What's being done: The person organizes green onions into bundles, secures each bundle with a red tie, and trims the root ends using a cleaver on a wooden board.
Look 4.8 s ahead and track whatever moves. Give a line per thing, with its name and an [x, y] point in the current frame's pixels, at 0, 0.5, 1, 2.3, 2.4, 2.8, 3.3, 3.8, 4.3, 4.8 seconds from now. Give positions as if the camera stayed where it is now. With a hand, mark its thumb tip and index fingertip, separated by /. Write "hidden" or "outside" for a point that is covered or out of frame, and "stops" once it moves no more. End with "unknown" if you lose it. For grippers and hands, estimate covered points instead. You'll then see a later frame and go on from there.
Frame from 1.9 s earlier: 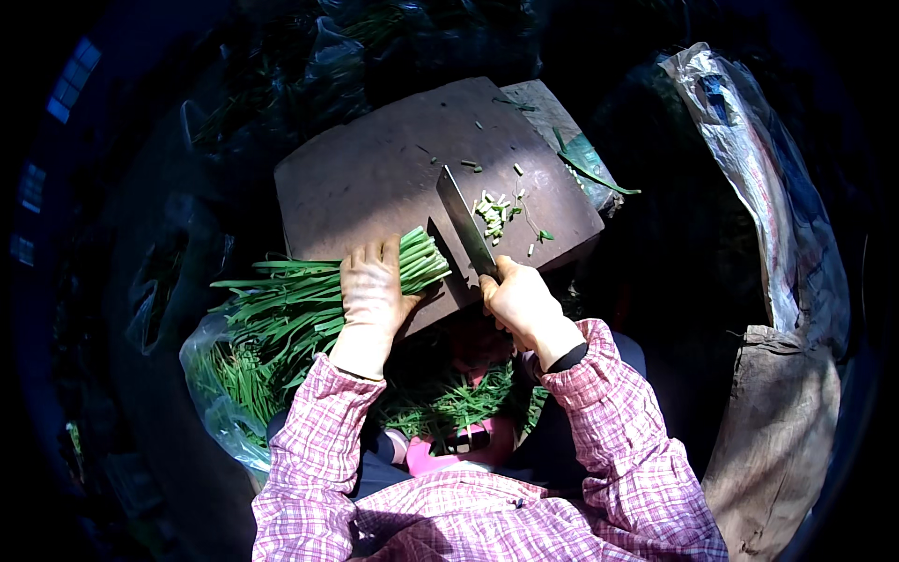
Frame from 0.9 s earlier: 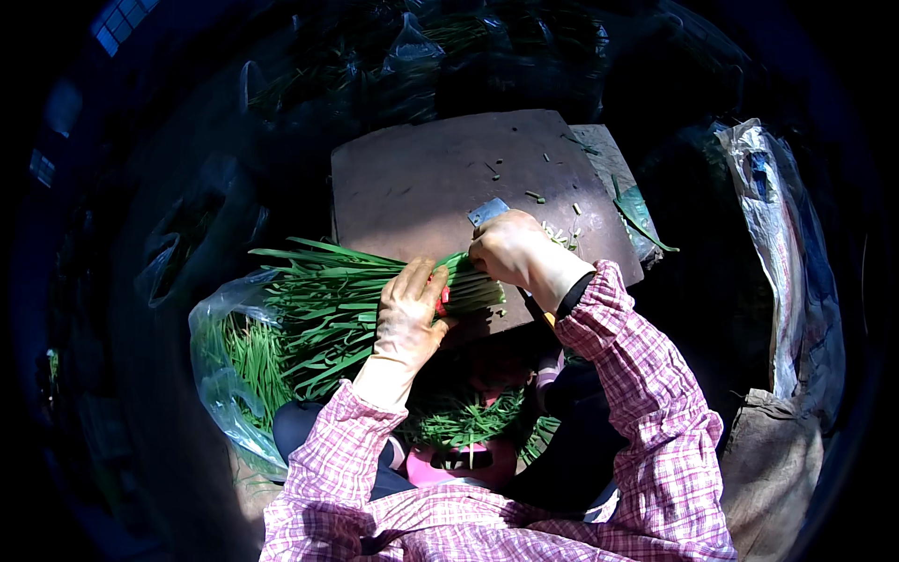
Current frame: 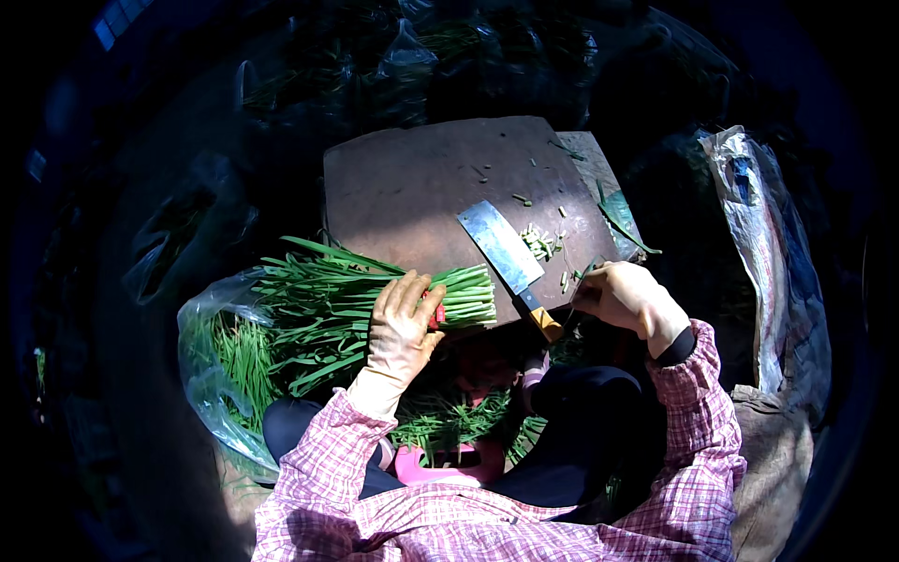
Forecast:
green onion bundle tied in red: [360, 306] [361, 307] [365, 304] [362, 306] [362, 306] [356, 305] [372, 295] [398, 320] [400, 322] [406, 333]
left hand: [434, 335]/[441, 287] [436, 347]/[445, 299] [436, 342]/[444, 291] [454, 341]/[449, 289] [455, 341]/[449, 290] [441, 331]/[432, 291] [399, 383]/[434, 368] [400, 391]/[416, 369] [403, 387]/[429, 383] [430, 398]/[432, 390]
right hand: [578, 293]/[580, 285] [466, 278]/[464, 273] [613, 236]/[615, 237] [471, 279]/[481, 277] [481, 272]/[488, 276] [484, 327]/[466, 259] [448, 379]/[439, 391] [456, 383]/[433, 389] [446, 399]/[429, 410] [449, 344]/[454, 321]

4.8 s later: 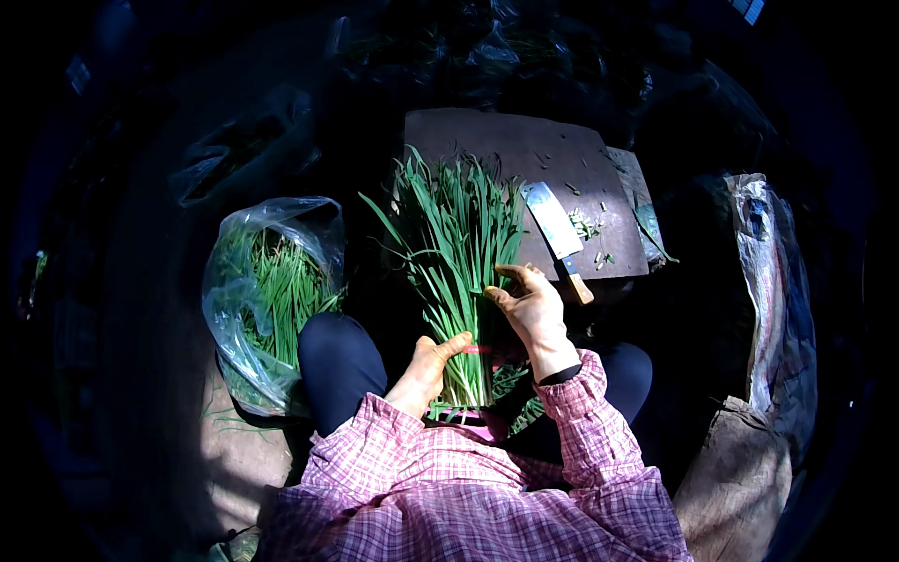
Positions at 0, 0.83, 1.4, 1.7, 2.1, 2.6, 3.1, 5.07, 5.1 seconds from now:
green onion bundle tied in red: [457, 274] [458, 282] [432, 267] [479, 259] [488, 259] [490, 266] [502, 265] [479, 257] [480, 256]
left hand: [466, 337]/[466, 334] [457, 334]/[471, 341] [447, 312]/[447, 305] [440, 308]/[437, 295] [459, 319]/[491, 323] [486, 321]/[487, 325] [502, 327]/[499, 322] [488, 318]/[487, 317] [489, 318]/[488, 318]
right hand: [496, 289]/[505, 269] [529, 297]/[522, 301] [530, 328]/[545, 298] [510, 319]/[482, 318] [498, 336]/[494, 320] [497, 369]/[507, 350] [506, 365]/[515, 360] [540, 358]/[533, 365] [536, 359]/[529, 367]

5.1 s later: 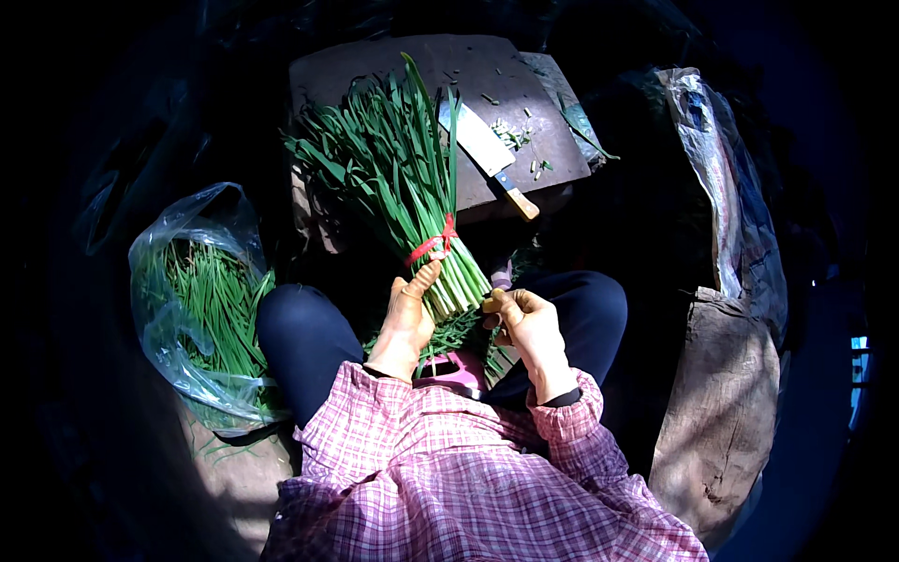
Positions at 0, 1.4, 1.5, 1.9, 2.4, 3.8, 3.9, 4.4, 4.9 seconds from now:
green onion bundle tied in red: [403, 194] [270, 171] [291, 167] [320, 156] [422, 127] [567, 398] [557, 398] stops
left hand: [430, 260]/[428, 259] [302, 229]/[317, 208] [314, 228]/[330, 209] [347, 230]/[349, 213] [417, 253]/[414, 219] [578, 239]/[550, 212] [584, 234]/[560, 208] [592, 237]/[588, 236] [491, 243]/[516, 244]
right hand: [494, 291]/[489, 302] [414, 275]/[418, 243] [400, 290]/[401, 277] [437, 272]/[442, 240] [471, 198]/[459, 201] [621, 389]/[600, 379] [639, 366]/[615, 346] [643, 273]/[577, 230] [525, 267]/[470, 230]

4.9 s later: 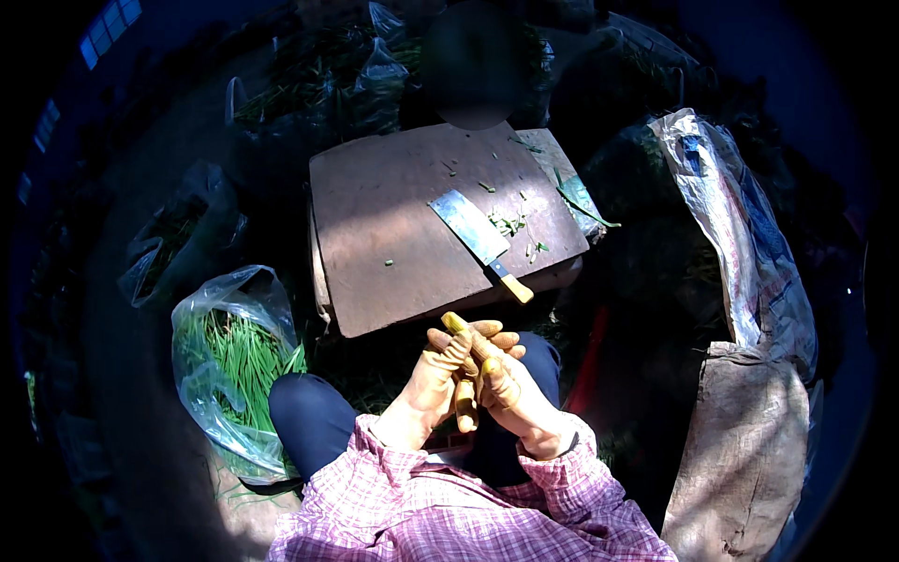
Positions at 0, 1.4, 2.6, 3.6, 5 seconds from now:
cleaver with yellow handle: [478, 239] [534, 219] stops
red tie strip: hidden hidden [594, 400] [450, 341] [411, 255]
left hand: [469, 333]/[498, 330] [440, 267]/[443, 244] [481, 334]/[491, 318] [329, 323]/[338, 302] [271, 335]/[232, 323]
right hand: [488, 357]/[451, 322] [575, 267]/[577, 251] [602, 416]/[594, 418] [576, 315]/[562, 315] [401, 245]/[390, 232]

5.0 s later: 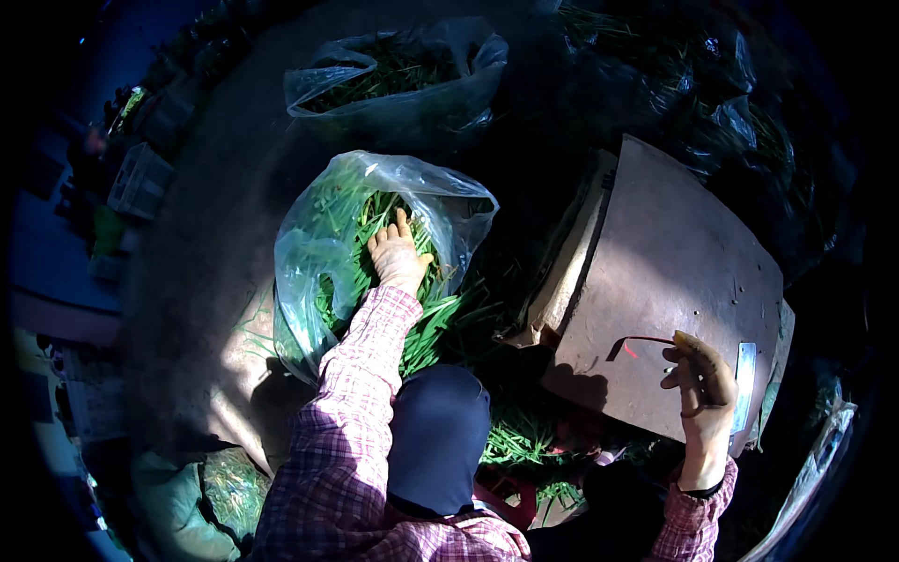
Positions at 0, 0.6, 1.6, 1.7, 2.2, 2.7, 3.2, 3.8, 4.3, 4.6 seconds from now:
red tie strip: [648, 339] [686, 346] stops
loose bunch of green onions: hidden [386, 269] [392, 297] [397, 300] [400, 301] [543, 257] [533, 499] [486, 461] [477, 471] [461, 458]
left hand: [429, 257]/[396, 212] [396, 272]/[380, 256] [393, 260]/[407, 254] [395, 267]/[410, 267] [395, 297]/[403, 298] [348, 188]/[386, 89] [501, 540]/[522, 514] [440, 491]/[459, 462] [419, 472]/[477, 444] [377, 453]/[461, 435]
right hand: [678, 364]/[680, 338] [383, 290]/[416, 261] [376, 306]/[381, 287] [377, 309]/[380, 290] [419, 263]/[427, 255] [646, 162]/[637, 146] [637, 439]/[624, 426] [594, 441]/[599, 421] [590, 442]/[585, 439] [623, 443]/[618, 447]

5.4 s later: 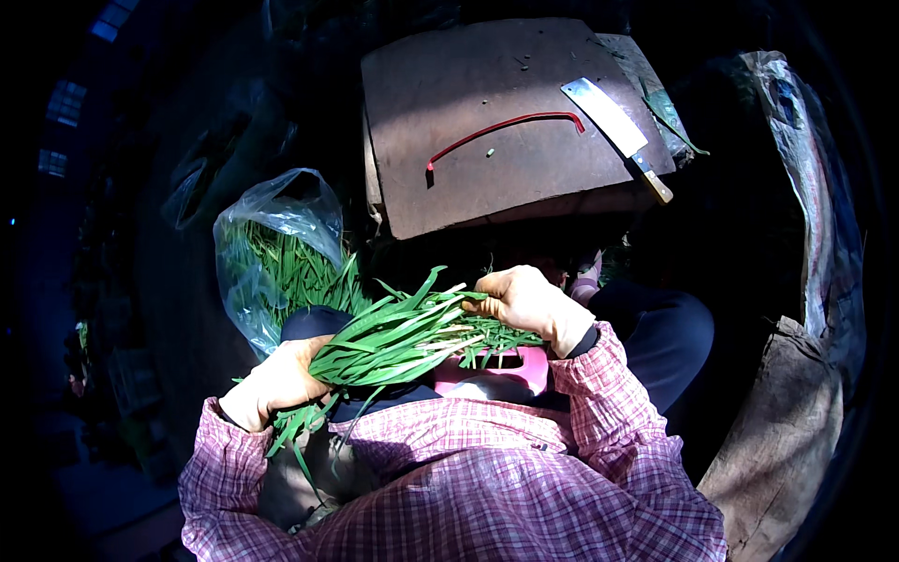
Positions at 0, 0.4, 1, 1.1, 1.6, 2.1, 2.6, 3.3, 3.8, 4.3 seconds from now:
loose bunch of green onions: [372, 348] [340, 329] [376, 337] [377, 335] [379, 343] [392, 335] [401, 341] [398, 351] [401, 347] [405, 343]
left hand: [338, 383]/[354, 351] [327, 393]/[334, 374] [368, 392]/[375, 357] [368, 390]/[372, 355] [356, 383]/[359, 341] [372, 381]/[372, 339] [378, 395]/[380, 358] [397, 403]/[405, 378] [402, 399]/[410, 373] [402, 396]/[412, 370]
right hand: [464, 306]/[470, 300] [525, 277]/[537, 249] [448, 294]/[453, 287] [467, 275]/[469, 278] [515, 257]/[523, 251] [449, 291]/[462, 290] [474, 267]/[470, 260] [445, 296]/[457, 256] [457, 279]/[460, 250] [467, 269]/[458, 253]

